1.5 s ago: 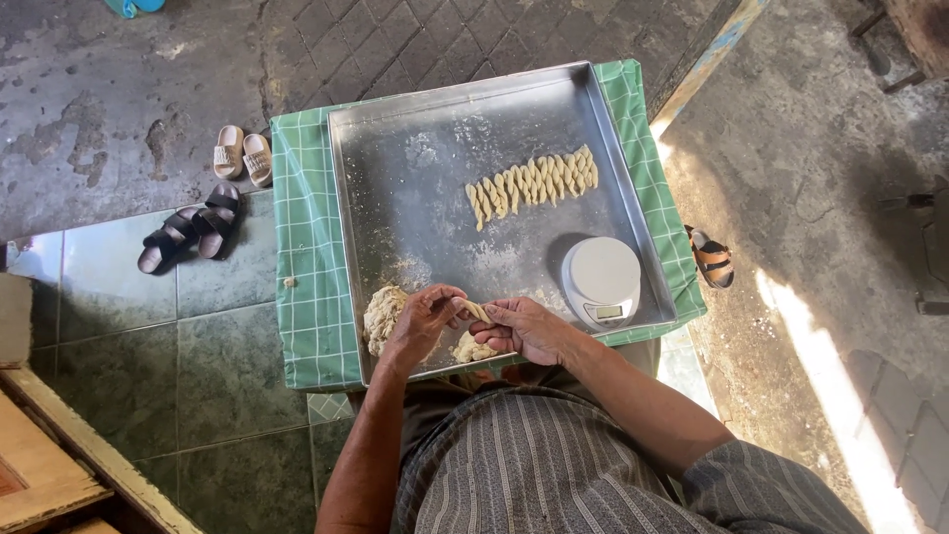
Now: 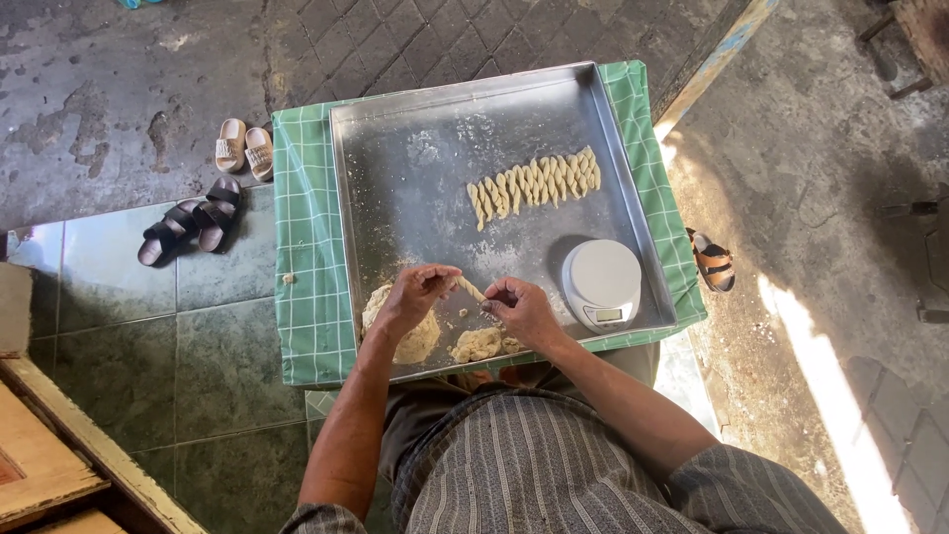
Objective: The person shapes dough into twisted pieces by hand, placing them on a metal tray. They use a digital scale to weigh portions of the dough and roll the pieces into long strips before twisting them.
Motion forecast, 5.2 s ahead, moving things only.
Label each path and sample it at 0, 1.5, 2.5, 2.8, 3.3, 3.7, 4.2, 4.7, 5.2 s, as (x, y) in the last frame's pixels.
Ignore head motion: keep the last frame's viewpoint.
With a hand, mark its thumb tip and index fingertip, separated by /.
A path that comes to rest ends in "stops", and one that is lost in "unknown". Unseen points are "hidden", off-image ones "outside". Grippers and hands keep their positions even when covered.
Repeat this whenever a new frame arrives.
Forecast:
twisted dough strip: (470, 289) (465, 205) stops
left hand: (451, 278)/(457, 274) (459, 196)/(462, 195) (472, 233)/(464, 193) (472, 234)/(465, 191) (474, 233)/(464, 190) (471, 233)/(462, 190) (468, 232)/(462, 191) (449, 207)/(449, 177) (450, 220)/(465, 191)
right hand: (480, 305)/(485, 295) (474, 235)/(468, 226) (475, 295)/(472, 264) (472, 295)/(468, 263) (471, 294)/(467, 260) (469, 293)/(465, 260) (482, 260)/(469, 227) (486, 252)/(468, 229) (490, 250)/(471, 225)

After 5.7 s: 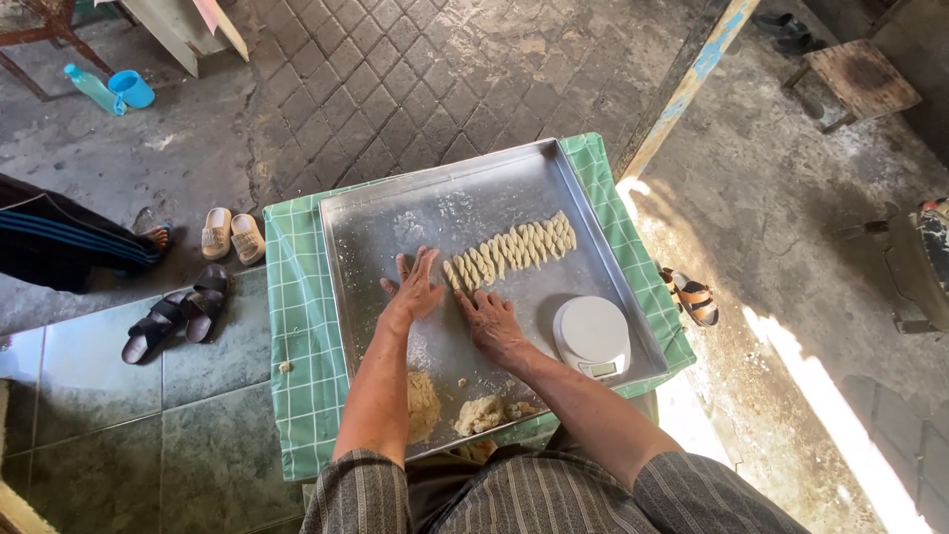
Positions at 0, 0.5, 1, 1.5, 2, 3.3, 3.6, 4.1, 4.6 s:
left hand: (440, 286)/(440, 249) (445, 286)/(446, 259) (455, 289)/(448, 258) (455, 288)/(442, 260) (455, 290)/(449, 260) (456, 297)/(447, 260) stops

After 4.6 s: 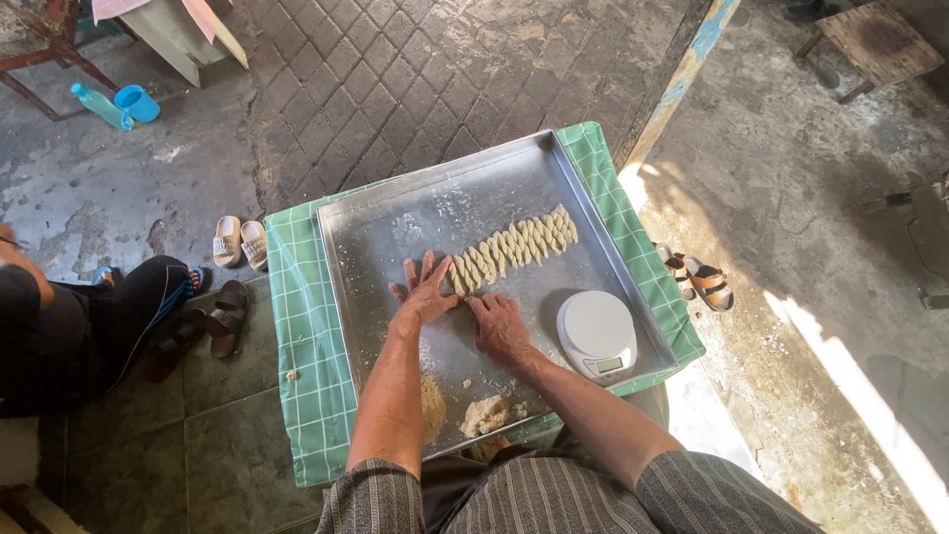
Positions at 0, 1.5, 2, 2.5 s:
left hand: (463, 297)/(448, 259) (462, 301)/(444, 258) (460, 302)/(453, 260) (449, 269)/(452, 255)

